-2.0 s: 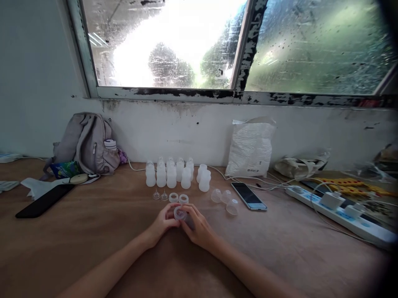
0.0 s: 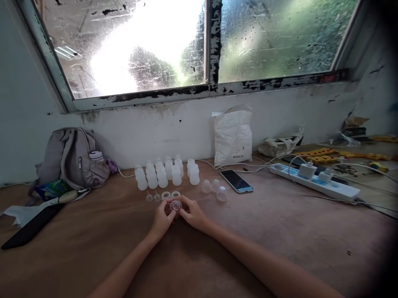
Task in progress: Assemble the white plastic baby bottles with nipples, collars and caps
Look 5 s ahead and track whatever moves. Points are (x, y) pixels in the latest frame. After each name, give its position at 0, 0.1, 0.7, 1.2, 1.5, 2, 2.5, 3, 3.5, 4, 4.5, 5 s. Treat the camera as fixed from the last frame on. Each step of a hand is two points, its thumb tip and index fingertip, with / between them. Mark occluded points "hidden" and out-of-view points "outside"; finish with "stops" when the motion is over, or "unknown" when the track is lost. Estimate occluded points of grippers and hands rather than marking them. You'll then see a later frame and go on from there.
white collar with clear nipple: (176, 205) (176, 205) (176, 205) (176, 206) (179, 200) (184, 198) (183, 196) (183, 198) (182, 198) (182, 197) (182, 201) (182, 200)
left hand: (177, 209)/(175, 203) (177, 210)/(175, 203) (177, 208)/(175, 202) (176, 205)/(178, 204) (179, 198)/(181, 199) (183, 194)/(183, 199) (183, 194)/(184, 196) (182, 195)/(183, 198) (181, 201)/(181, 197) (181, 196)/(181, 196) stops
right hand: (181, 209)/(173, 201) (182, 210)/(173, 201) (181, 207)/(173, 201) (181, 206)/(176, 204) (181, 197)/(179, 198) (183, 193)/(183, 198) (183, 196)/(182, 193) (183, 198)/(182, 197) (183, 199)/(180, 195) (183, 195)/(181, 195) (183, 197)/(184, 200) (182, 197)/(183, 200)

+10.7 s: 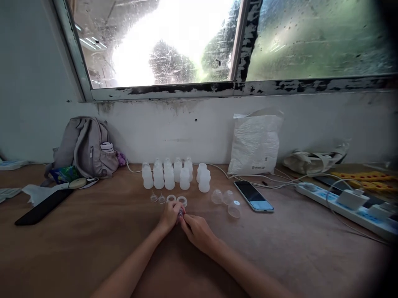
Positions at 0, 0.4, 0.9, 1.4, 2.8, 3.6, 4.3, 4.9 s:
white collar with clear nipple: (180, 213) (180, 212) (184, 210) (186, 217) (173, 200) (181, 208) (186, 207) (192, 209)
white plastic baby bottle: (201, 171) (201, 171) (201, 171) (201, 171) (187, 217) (183, 216) (186, 217) (192, 225)
left hand: (180, 205)/(183, 212) (181, 203)/(184, 210) (189, 214)/(188, 206) (191, 222)/(184, 212) (171, 198)/(172, 194) (187, 215)/(184, 200) (187, 217)/(185, 201) (196, 221)/(190, 203)
right hand: (180, 219)/(182, 227) (182, 217)/(183, 227) (190, 205)/(192, 213) (205, 164)/(206, 164) (186, 214)/(187, 196) (181, 231)/(181, 216) (183, 233)/(183, 209) (196, 221)/(192, 207)

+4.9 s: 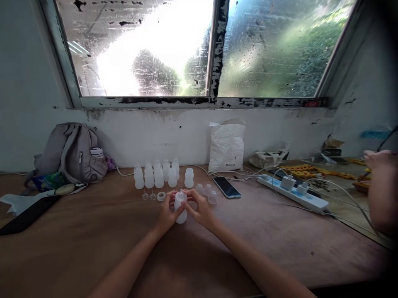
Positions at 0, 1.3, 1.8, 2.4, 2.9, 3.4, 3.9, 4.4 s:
white collar with clear nipple: (181, 197) (185, 193) (186, 196) (193, 200) (192, 202) (191, 199) (188, 190) (174, 185)
white plastic baby bottle: (181, 211) (182, 207) (182, 211) (188, 220) (190, 218) (186, 211) (183, 199) (174, 193)
left hand: (184, 206)/(179, 194) (189, 213)/(186, 204) (189, 215)/(187, 206) (195, 223)/(198, 218) (197, 226)/(194, 216) (193, 216)/(187, 199) (187, 202)/(182, 196) (182, 198)/(175, 191)
right hand: (184, 204)/(181, 194) (191, 195)/(186, 188) (188, 199)/(184, 193) (189, 200)/(182, 193) (185, 201)/(186, 201) (185, 196)/(185, 196) (184, 187)/(183, 186) (189, 185)/(187, 182)

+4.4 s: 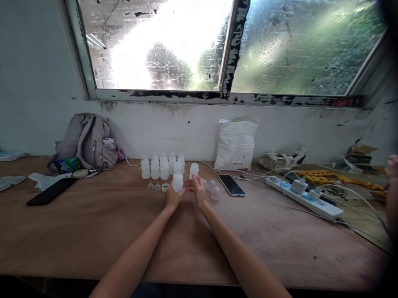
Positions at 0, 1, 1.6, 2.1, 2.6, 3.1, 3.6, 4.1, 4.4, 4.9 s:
white collar with clear nipple: (178, 177) (188, 183) (195, 185) (191, 181) (191, 181) (190, 184) (197, 192) (204, 198) (203, 196) (201, 196)
white plastic baby bottle: (178, 185) (185, 190) (191, 192) (187, 190) (187, 190) (187, 192) (193, 197) (197, 201) (196, 199) (194, 199)
clear dome bottle cap: (204, 184) (203, 177) (201, 175) (194, 175) (194, 176) (193, 179) (201, 188) (210, 197) (208, 194) (207, 195)
left hand: (185, 190)/(179, 183) (190, 196)/(186, 187) (194, 199)/(190, 192) (193, 198)/(189, 188) (194, 198)/(190, 188) (193, 200)/(189, 190) (197, 203)/(194, 195) (198, 208)/(200, 196) (196, 205)/(196, 196) (196, 204)/(195, 197)
right hand: (193, 178)/(191, 175) (201, 175)/(205, 171) (202, 174)/(204, 165) (193, 178)/(194, 170) (192, 181)/(194, 171) (195, 179)/(196, 175) (200, 173)/(199, 179) (197, 179)/(198, 190) (195, 177)/(196, 190) (192, 177)/(197, 191)

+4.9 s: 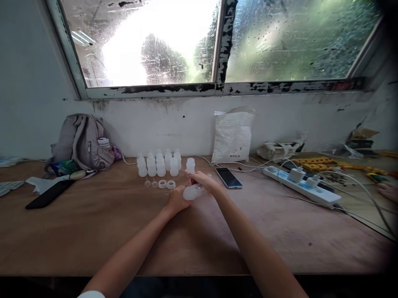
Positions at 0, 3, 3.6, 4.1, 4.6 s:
white collar with clear nipple: (197, 190) hidden hidden (182, 199) (179, 196)
white plastic baby bottle: (190, 194) hidden hidden (174, 200) (170, 196)
clear dome bottle cap: (201, 189) hidden hidden (186, 198) (185, 195)

